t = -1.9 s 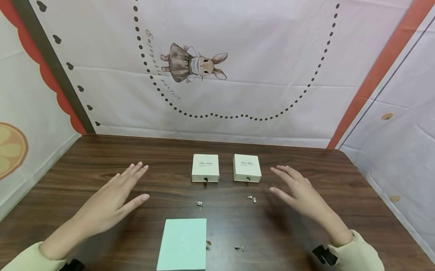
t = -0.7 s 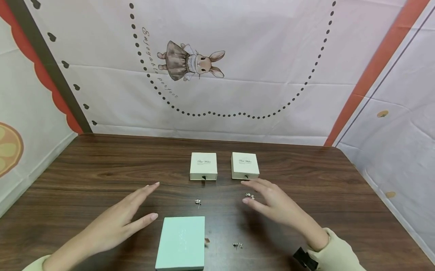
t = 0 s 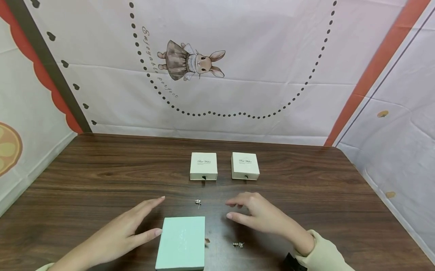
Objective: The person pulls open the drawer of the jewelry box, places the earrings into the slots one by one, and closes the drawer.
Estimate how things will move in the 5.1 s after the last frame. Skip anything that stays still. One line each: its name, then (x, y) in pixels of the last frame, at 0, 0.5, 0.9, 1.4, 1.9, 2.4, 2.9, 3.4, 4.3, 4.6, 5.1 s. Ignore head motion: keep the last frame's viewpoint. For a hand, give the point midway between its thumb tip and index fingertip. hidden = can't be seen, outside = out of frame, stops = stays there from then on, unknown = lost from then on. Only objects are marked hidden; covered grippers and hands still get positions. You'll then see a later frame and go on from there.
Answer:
left hand: (160, 213) (164, 223) (167, 229) (169, 235) (169, 239) (169, 239) (169, 240) (169, 239) (160, 239) (159, 239) (154, 240)
right hand: (224, 209) (212, 222) (204, 231) (204, 241) (205, 246) (205, 247) (205, 246) (205, 247) (208, 246) (208, 245) (212, 246)

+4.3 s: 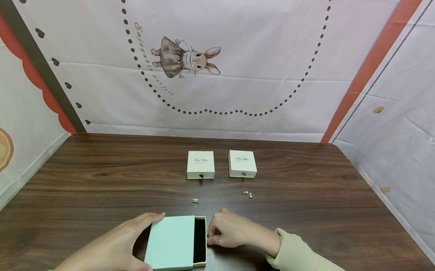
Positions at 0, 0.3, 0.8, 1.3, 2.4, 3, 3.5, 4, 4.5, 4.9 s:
right hand: (206, 245) (206, 245) (210, 245) (213, 245) (218, 246) (220, 246) (225, 244) (233, 243) stops

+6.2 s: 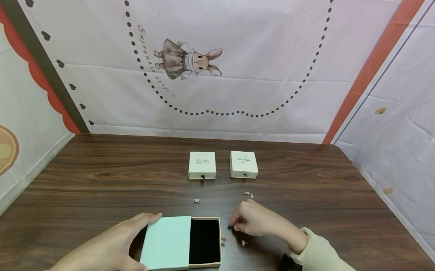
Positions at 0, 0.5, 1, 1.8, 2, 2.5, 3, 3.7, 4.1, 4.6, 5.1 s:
silver flower stud earring: hidden (231, 222) (225, 218) (214, 218) (212, 220) (206, 225) (202, 229) (198, 232) (198, 232) (200, 233) (202, 233)
right hand: (230, 229) (224, 226) (219, 223) (209, 222) (206, 224) (200, 231) (195, 235) (191, 239) (190, 239) (193, 240) (195, 240)

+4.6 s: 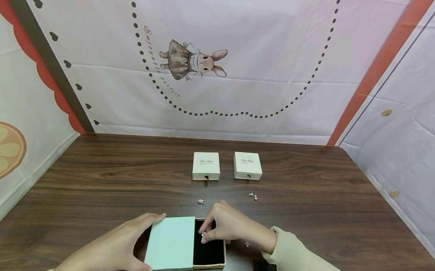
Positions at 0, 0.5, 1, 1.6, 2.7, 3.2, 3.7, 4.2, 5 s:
right hand: (197, 241) (199, 241) (198, 237) (202, 236) (227, 228) (235, 236) (238, 241) (240, 245) (244, 243)

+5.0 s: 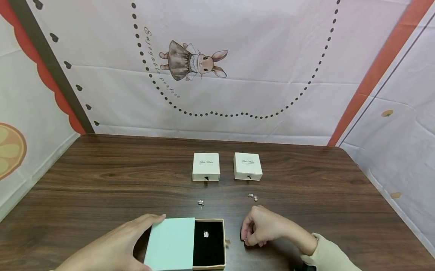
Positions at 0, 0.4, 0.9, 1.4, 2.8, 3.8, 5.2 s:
silver flower stud earring: (246, 242) (241, 235) (235, 227) (226, 226) (205, 237) (203, 244) (203, 242)
right hand: (244, 244) (236, 240) (229, 232) (222, 231) (200, 244) (199, 251) (200, 250)

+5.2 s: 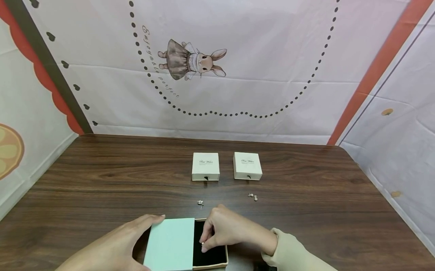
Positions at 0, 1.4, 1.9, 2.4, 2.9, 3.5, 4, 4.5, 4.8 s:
right hand: (200, 251) (201, 253) (201, 255) (200, 254) (200, 252) (213, 231) (223, 227) (227, 231) (225, 234)

